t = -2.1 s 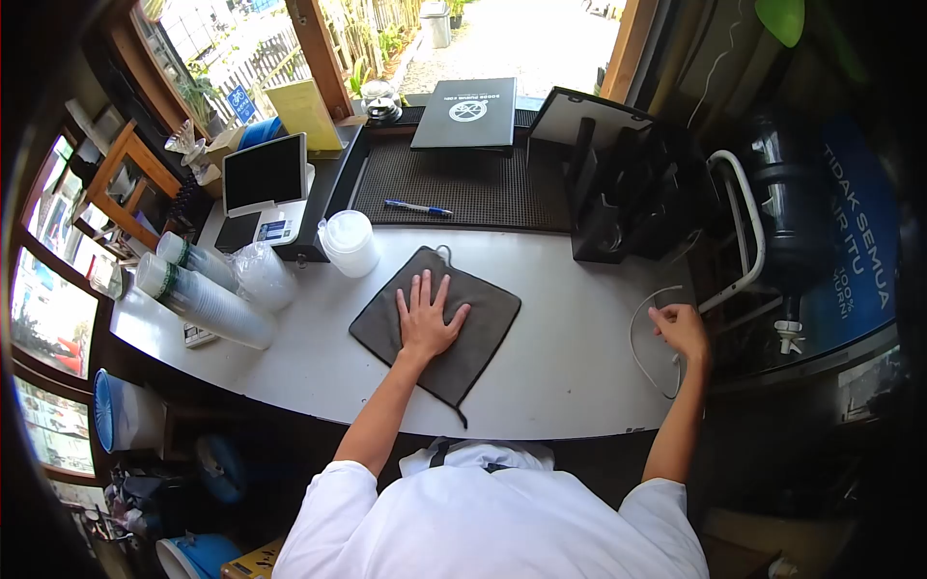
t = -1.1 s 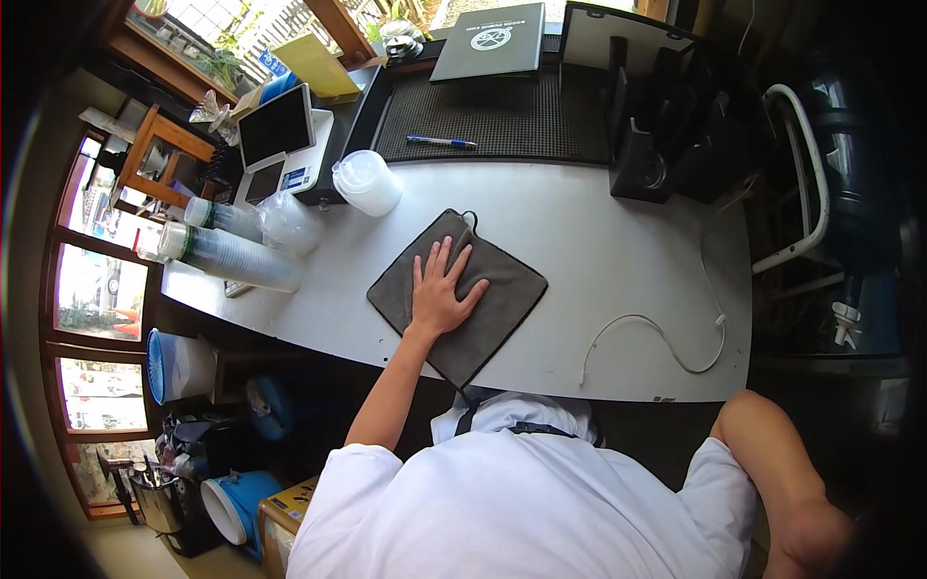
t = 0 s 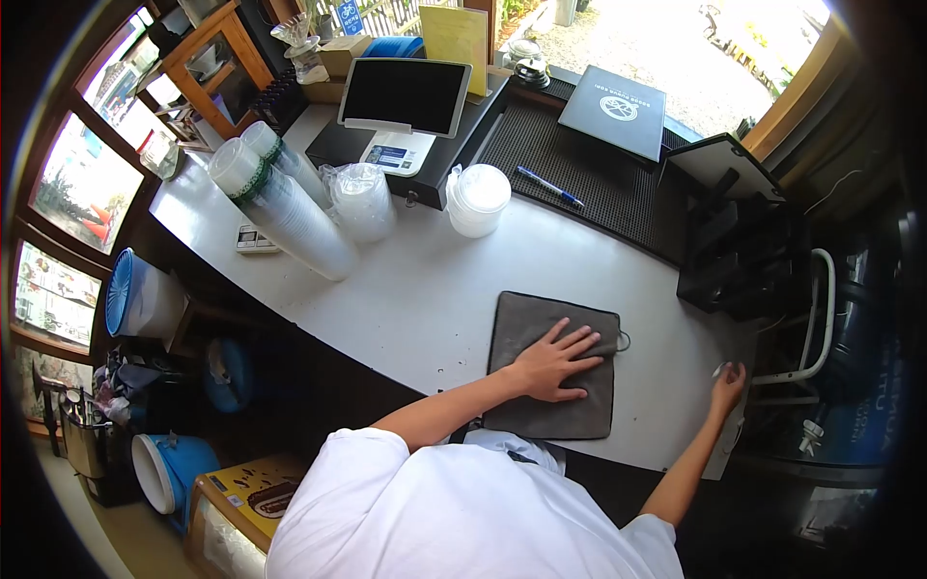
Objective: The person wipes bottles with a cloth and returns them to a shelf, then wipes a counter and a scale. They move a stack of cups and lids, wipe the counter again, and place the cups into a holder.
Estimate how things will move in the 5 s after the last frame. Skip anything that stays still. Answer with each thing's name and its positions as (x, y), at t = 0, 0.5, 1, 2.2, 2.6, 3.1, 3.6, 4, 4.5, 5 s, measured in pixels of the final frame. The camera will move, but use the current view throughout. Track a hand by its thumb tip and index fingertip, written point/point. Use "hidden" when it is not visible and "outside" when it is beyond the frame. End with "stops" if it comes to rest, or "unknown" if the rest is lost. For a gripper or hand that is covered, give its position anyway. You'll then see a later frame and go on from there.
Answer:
dark gray cloth: (552, 365) (503, 349) (457, 340) (421, 315) (412, 310) (413, 314) (413, 314) (413, 314) (413, 314) (529, 341)
white charging cable: (720, 372) (672, 340) (746, 361) (685, 411) stops
stack of clear plastic lids: (477, 200) (477, 200) (477, 200) (477, 200) (477, 200) (469, 212) (472, 238) (478, 237) (477, 218) (477, 218)
left hand: (584, 391)/(599, 355) (533, 368)/(547, 328) (487, 364)/(491, 324) (481, 353)/(465, 294) (457, 365)/(460, 299) (454, 272)/(424, 216) (472, 261)/(453, 200) (474, 255)/(457, 199) (447, 289)/(423, 235) (397, 345)/(402, 331)
right hand: (730, 363)/(738, 361) (674, 341)/(683, 328) (737, 375)/(739, 373) outside (495, 275)/(520, 248) (447, 232)/(466, 181) (437, 250)/(469, 196) (437, 243)/(471, 193) (438, 238)/(477, 206) (510, 339)/(532, 305)

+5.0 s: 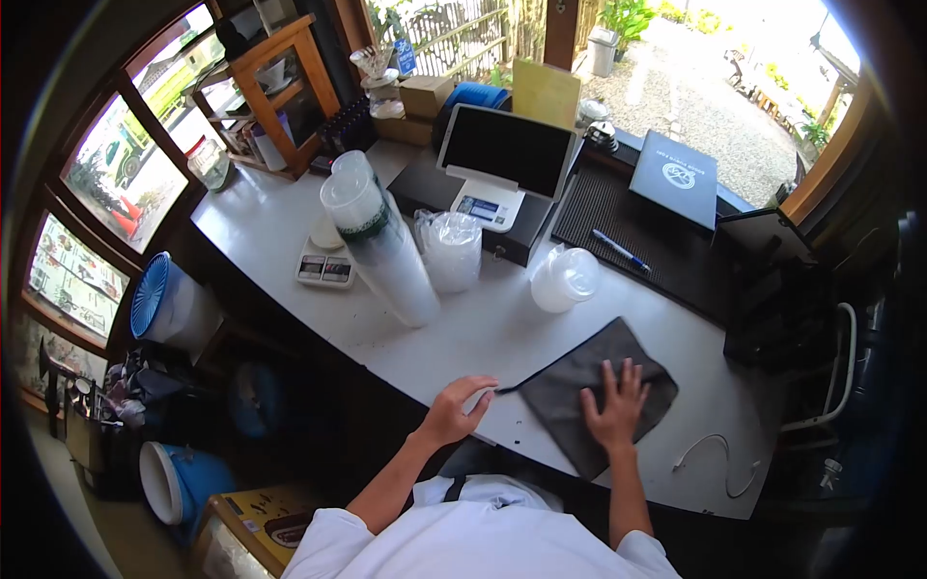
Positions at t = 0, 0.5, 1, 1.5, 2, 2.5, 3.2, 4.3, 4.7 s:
dark gray cloth: (598, 395) (610, 414) (566, 400) (566, 394) (532, 403) (423, 383) (342, 229) (391, 186) (393, 187)
white digital kitchen scale: (327, 255) (327, 255) (327, 255) (323, 233) (324, 215) (301, 189) (256, 205) (241, 219) (246, 218)
left hand: (490, 397)/(496, 384) (391, 351)/(367, 317) (332, 313)/(305, 277) (338, 270)/(319, 225) (326, 254)/(325, 202) (279, 194)/(306, 185) (219, 209)/(248, 211) (211, 221)/(242, 217) (219, 224)/(249, 222)
right hand: (588, 393)/(610, 363) (591, 402)/(625, 383) (549, 384)/(585, 376) (557, 379)/(591, 376) (525, 378)/(562, 383) (401, 370)/(426, 376) (312, 212)/(332, 195) (364, 170)/(387, 160) (377, 166)/(397, 156)

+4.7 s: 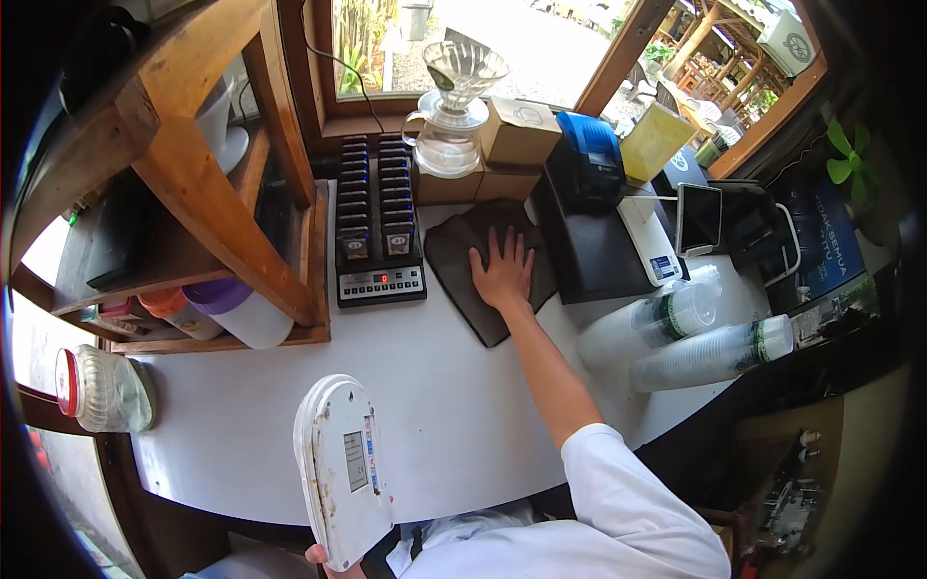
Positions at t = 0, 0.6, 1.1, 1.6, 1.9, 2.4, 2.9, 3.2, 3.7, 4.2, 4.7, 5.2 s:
dark gray cloth: (490, 269) (486, 310) (490, 317) (493, 378) (522, 364) (541, 443) (545, 446) (564, 436) (340, 497) (212, 489) (208, 483) (232, 482)
white digital kitchen scale: (345, 469) (350, 467) (353, 463) (375, 419) (413, 346) (502, 259) (491, 269) stops
left hand: (311, 518)/(345, 467) (314, 487)/(348, 448) (320, 478)/(355, 443) (335, 477)/(366, 437) (387, 418)/(408, 377) (551, 300)/(492, 260) (555, 317)/(499, 261) (551, 319)/(514, 269) (361, 481)/(328, 457) (224, 467)/(192, 457) (224, 463)/(190, 452) (261, 465)/(220, 447)
right hand: (476, 253)/(494, 228) (459, 322)/(469, 282) (465, 320)/(479, 281) (467, 394)/(474, 352) (494, 373)/(505, 337) (523, 467)/(523, 437) (523, 469)/(528, 437) (539, 451)/(566, 415) (342, 511)/(322, 478) (368, 499)/(356, 492) (374, 511)/(367, 507) (371, 501)/(363, 495)

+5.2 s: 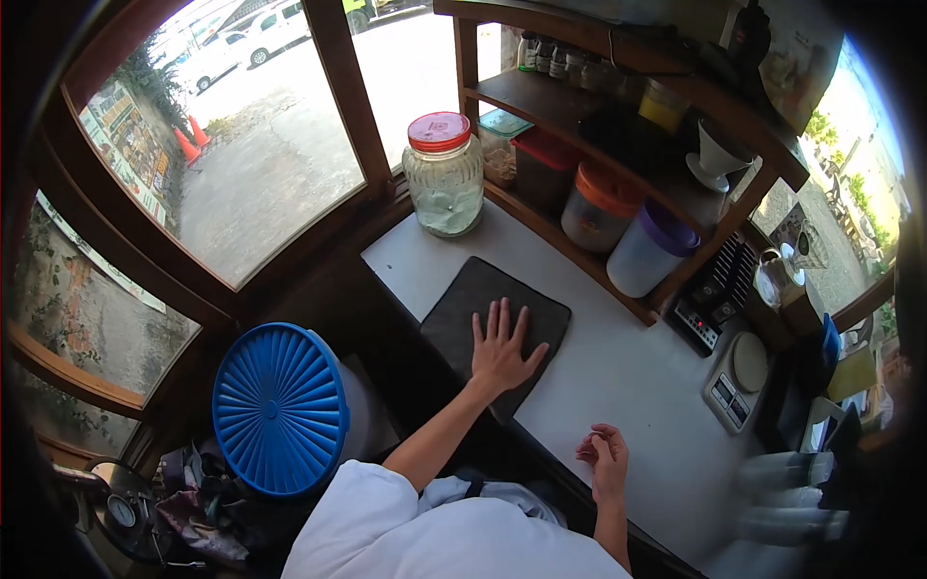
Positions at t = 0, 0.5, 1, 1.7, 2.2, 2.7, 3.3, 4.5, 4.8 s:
dark gray cloth: (497, 333) (520, 351) (536, 356) (579, 337) (671, 453) (558, 334) (568, 390) (693, 526) (655, 435)
left hand: (544, 346)/(522, 306) (568, 391)/(566, 346) (573, 393)/(572, 346) (610, 360)/(604, 316) (564, 358)/(567, 356) (504, 367)/(506, 362) (559, 384)/(557, 361) (684, 527)/(707, 495) (669, 422)/(663, 387)
right hand: (597, 436)/(594, 429) (602, 432)/(600, 423) (604, 432)/(603, 422) (653, 459)/(654, 449) (651, 422)/(683, 410) (520, 319)/(541, 288) (548, 377)/(560, 351) outside/(694, 578) outside

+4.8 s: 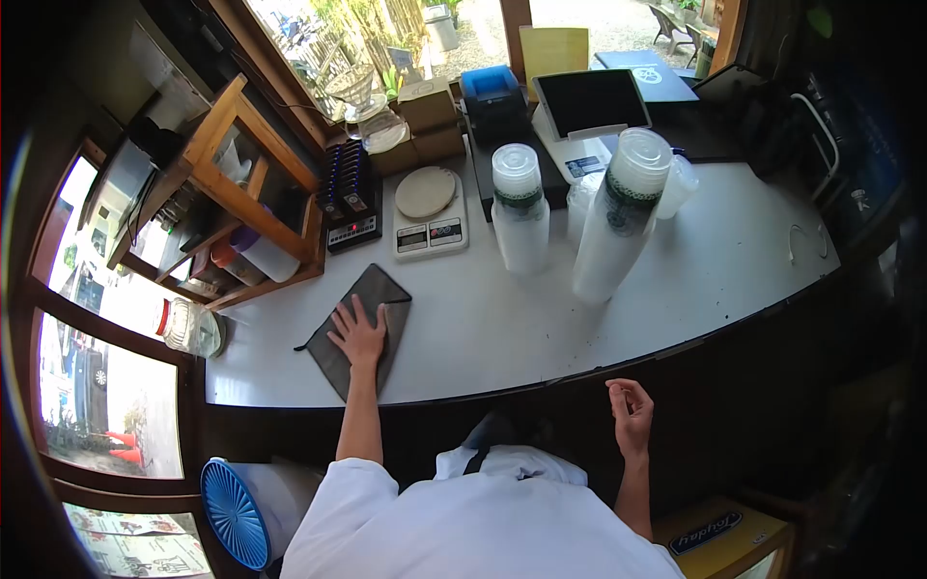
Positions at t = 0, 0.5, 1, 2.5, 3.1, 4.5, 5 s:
dark gray cloth: (358, 334) (356, 325) (359, 306) (667, 298) (655, 293) stops
stack of clear plastic lids: (676, 185) (676, 185) (676, 185) (687, 209) (745, 244) (730, 223) (730, 223)
tall stack of green-printed plastic cups: (620, 217) (620, 217) (630, 221) (594, 226) (594, 226) (586, 218) (684, 190)
left hand: (383, 310)/(353, 297) (365, 299)/(350, 277) (444, 277)/(420, 246) (702, 298)/(700, 269) (758, 268)/(741, 220) (627, 259)/(576, 263) (624, 274)/(586, 253)
right hand: (613, 387)/(608, 385) (637, 329)/(649, 311) (572, 276)/(630, 240) (700, 221)/(698, 177) (768, 251)/(761, 209) (723, 250)/(725, 146) (703, 218)/(736, 120)

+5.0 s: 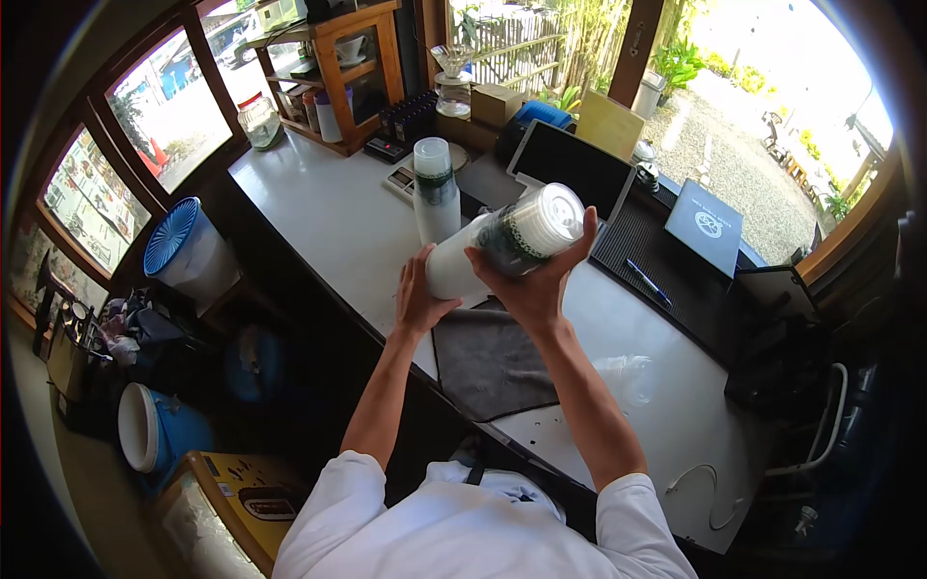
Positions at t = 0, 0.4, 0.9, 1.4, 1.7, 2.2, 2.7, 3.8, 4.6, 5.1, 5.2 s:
tall stack of green-printed plastic cups: (504, 243) (754, 342) (799, 401) (770, 383) (782, 378) (750, 383) (748, 383) (749, 388) (767, 393) (751, 389) (750, 389)
short stack of green-printed plastic cups: hidden hidden hidden hidden (819, 372) (865, 381) (819, 372) hidden hidden hidden hidden
short stack of green-printed plastic cups: hidden hidden hidden hidden hidden hidden hidden hidden (797, 379) (832, 370) (823, 375)
left hand: (459, 297)/(429, 244) (617, 352)/(627, 277) (710, 440)/(719, 383) (717, 429)/(717, 360) (713, 418)/(714, 353) (728, 422)/(724, 359) (725, 422)/(721, 363) (730, 420)/(716, 364) (714, 421)/(704, 355) (726, 407)/(720, 353) (723, 401)/(717, 351)
right hand: (472, 260)/(594, 209) (743, 362)/(853, 358) (782, 411)/(850, 390) (747, 401)/(797, 362) (793, 395)/(833, 357) (871, 384)/(887, 377) (813, 375)/(824, 361) (867, 352)/(891, 334) (778, 405)/(809, 346) (836, 358)/(848, 351) (824, 369)/(833, 360)

